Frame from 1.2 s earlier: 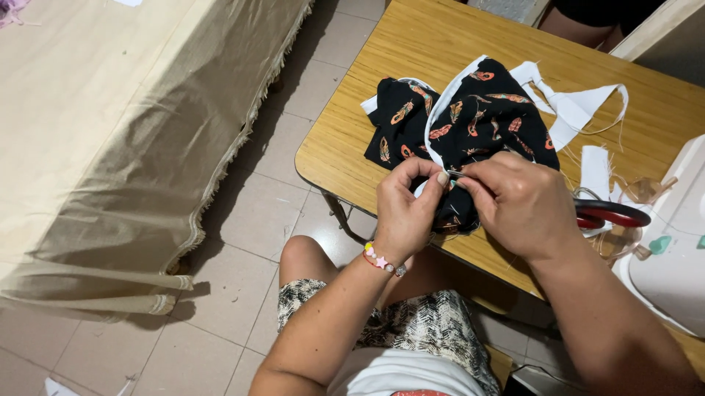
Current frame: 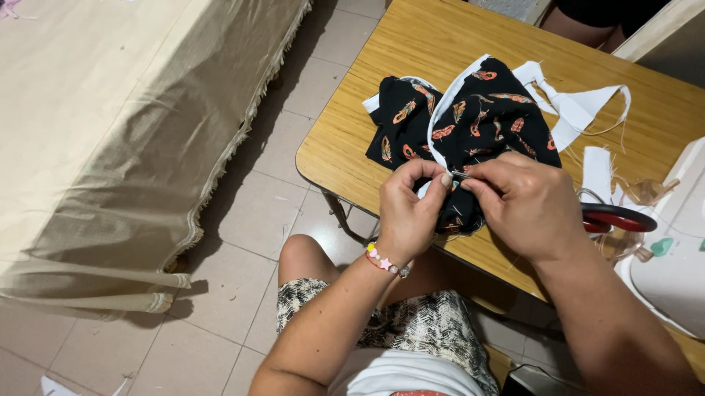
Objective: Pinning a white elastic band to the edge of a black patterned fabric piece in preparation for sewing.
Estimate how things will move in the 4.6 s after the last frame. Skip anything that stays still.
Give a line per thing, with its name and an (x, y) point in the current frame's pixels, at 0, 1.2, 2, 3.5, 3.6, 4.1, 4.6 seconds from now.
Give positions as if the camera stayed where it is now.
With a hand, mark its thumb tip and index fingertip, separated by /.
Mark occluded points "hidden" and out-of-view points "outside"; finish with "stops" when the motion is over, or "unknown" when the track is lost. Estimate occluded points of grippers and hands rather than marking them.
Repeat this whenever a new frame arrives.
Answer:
left hand: (444, 175)/(447, 178) (447, 175)/(448, 179) (451, 180)/(450, 181) (458, 180)/(455, 182) stops
right hand: (466, 180)/(469, 171) (467, 178)/(468, 172) (469, 178)/(466, 166) (473, 173)/(473, 176) (470, 173)/(471, 176) (471, 177)/(466, 173) (482, 167)/(474, 162)

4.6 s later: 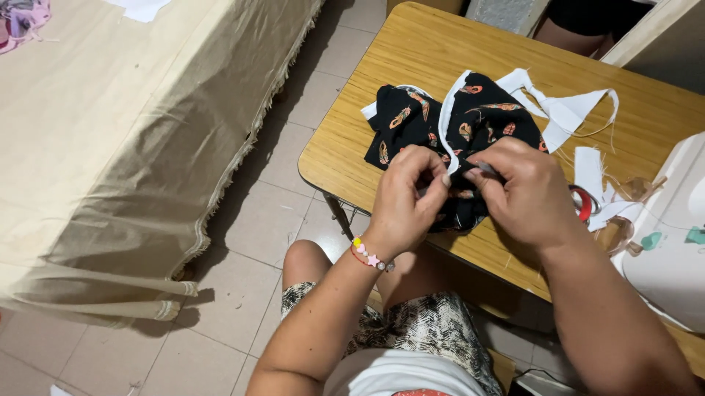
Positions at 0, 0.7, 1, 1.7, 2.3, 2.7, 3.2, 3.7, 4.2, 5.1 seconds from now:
right hand: (473, 166)/(466, 163) (467, 177)/(462, 171) (463, 172)/(463, 171) (466, 167)/(466, 170) (465, 173)/(463, 149) (467, 177)/(464, 169) (465, 183)/(469, 176) (464, 181)/(469, 174) stops

